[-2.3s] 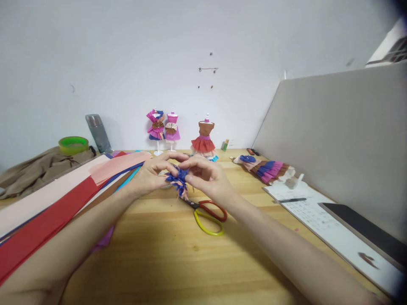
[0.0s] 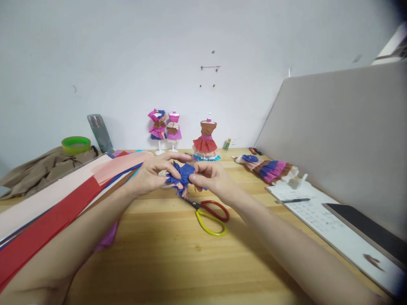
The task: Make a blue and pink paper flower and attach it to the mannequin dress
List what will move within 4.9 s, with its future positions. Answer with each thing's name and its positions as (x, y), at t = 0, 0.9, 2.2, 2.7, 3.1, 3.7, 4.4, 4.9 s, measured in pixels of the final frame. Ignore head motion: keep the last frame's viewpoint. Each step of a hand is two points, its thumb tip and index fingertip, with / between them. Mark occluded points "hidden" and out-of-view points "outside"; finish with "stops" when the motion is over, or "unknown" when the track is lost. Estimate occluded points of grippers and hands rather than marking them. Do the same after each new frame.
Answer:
blue and pink paper flower: (182, 178) (182, 177) (185, 169) (181, 168) (177, 163) (182, 166) (184, 171) (185, 171)
left hand: (178, 184)/(178, 182) (180, 180)/(177, 176) (186, 170)/(179, 156) (185, 168)/(178, 157) (179, 163)/(173, 157) (187, 170)/(181, 159) (184, 175)/(182, 162) (189, 174)/(185, 162)
right hand: (186, 179)/(195, 182) (188, 175)/(193, 181) (182, 177)/(183, 175) (182, 177)/(187, 179) (181, 174)/(187, 181) (184, 173)/(191, 179) (185, 175)/(192, 180) (189, 173)/(191, 174)

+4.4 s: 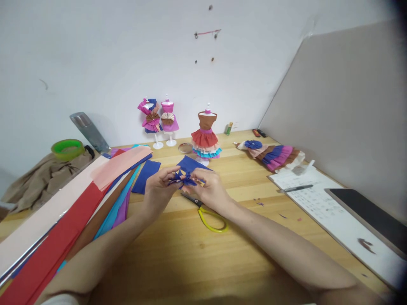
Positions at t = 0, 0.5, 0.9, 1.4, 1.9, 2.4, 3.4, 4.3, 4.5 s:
left hand: (184, 183)/(180, 168) (188, 185)/(184, 170) (185, 182)/(179, 164) (185, 182)/(178, 165) (188, 181)/(185, 182) (187, 183)/(180, 187) (185, 189)/(181, 184) (184, 186)/(182, 182) (185, 183)/(184, 181)
right hand: (184, 182)/(192, 187) (188, 180)/(190, 180) (183, 185)/(182, 171) (184, 184)/(192, 184) (181, 181)/(190, 180) (184, 180)/(190, 181) (181, 183)/(188, 183) stops

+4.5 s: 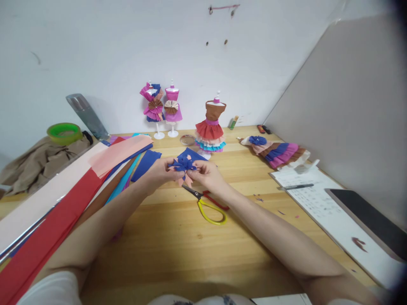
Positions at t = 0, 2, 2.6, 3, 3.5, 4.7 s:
blue and pink paper flower: (184, 167) (187, 171) (189, 171) (188, 175) (185, 179) (185, 180)
right hand: (185, 172)/(190, 176) (194, 175)/(190, 176) (193, 173)/(191, 172) (191, 174)/(191, 176) (188, 180)/(186, 187) (191, 179)/(185, 178)

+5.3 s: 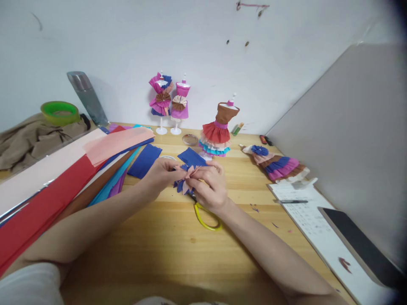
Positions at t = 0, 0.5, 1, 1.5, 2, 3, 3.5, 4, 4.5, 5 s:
blue and pink paper flower: (186, 179) (187, 180) (189, 178) (191, 174) (194, 172) (189, 175) stops
left hand: (190, 175)/(185, 183) (190, 171)/(185, 178) (191, 171)/(186, 182) (191, 168)/(190, 177) (193, 168)/(189, 174) (195, 172)/(191, 177) (193, 169)/(191, 174) (194, 171)/(191, 179) (191, 165)/(188, 158) (191, 167)/(184, 176)
right hand: (191, 179)/(187, 183) (192, 179)/(188, 182) (195, 177)/(189, 178) (198, 176)/(192, 176) (200, 175)/(194, 175) (195, 173)/(190, 177) (196, 169)/(196, 172) (187, 172)/(190, 169) (189, 172)/(195, 170) (194, 168)/(192, 177)

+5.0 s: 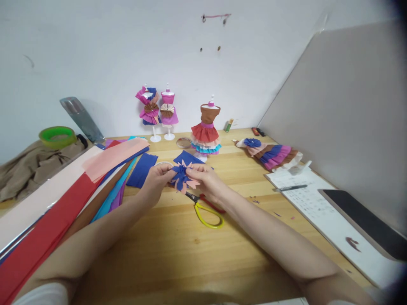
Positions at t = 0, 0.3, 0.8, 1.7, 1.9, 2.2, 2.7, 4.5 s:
left hand: (182, 169)/(177, 179) (182, 168)/(176, 178) (180, 168)/(176, 178) (182, 168)/(181, 170) (181, 168)/(179, 175) (179, 167)/(178, 175) (179, 169)/(177, 178) (184, 175)/(182, 184)
right hand: (184, 170)/(185, 179) (188, 163)/(188, 172) (184, 176)/(185, 173) (183, 176)/(183, 175) (182, 173)/(182, 175) (186, 165)/(189, 175) (184, 169)/(187, 178) (181, 173)/(185, 175)

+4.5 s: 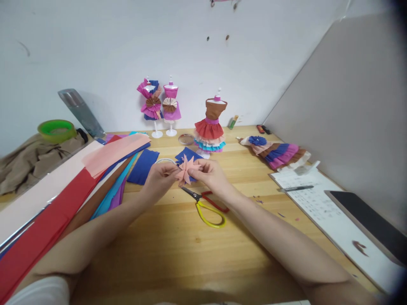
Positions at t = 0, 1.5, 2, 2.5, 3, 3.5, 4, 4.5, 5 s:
blue and pink paper flower: (186, 169) (185, 169) (182, 175) (188, 183) (183, 180) (183, 183) (184, 181) (181, 177) (183, 178)
left hand: (186, 173)/(185, 183) (176, 157)/(180, 161) (186, 175)/(182, 172) (187, 178)/(187, 171) (188, 187)/(187, 180) (187, 177)/(184, 186) (189, 180)/(188, 185) (188, 179)/(185, 176) (187, 180)/(186, 177)
right hand: (184, 172)/(187, 173) (187, 171)/(188, 172) (185, 177)/(188, 175) (185, 179)/(198, 178) (185, 182)/(193, 182) (184, 187)/(188, 185) (186, 178)/(194, 185) (190, 172)/(198, 175) (189, 175)/(195, 180)

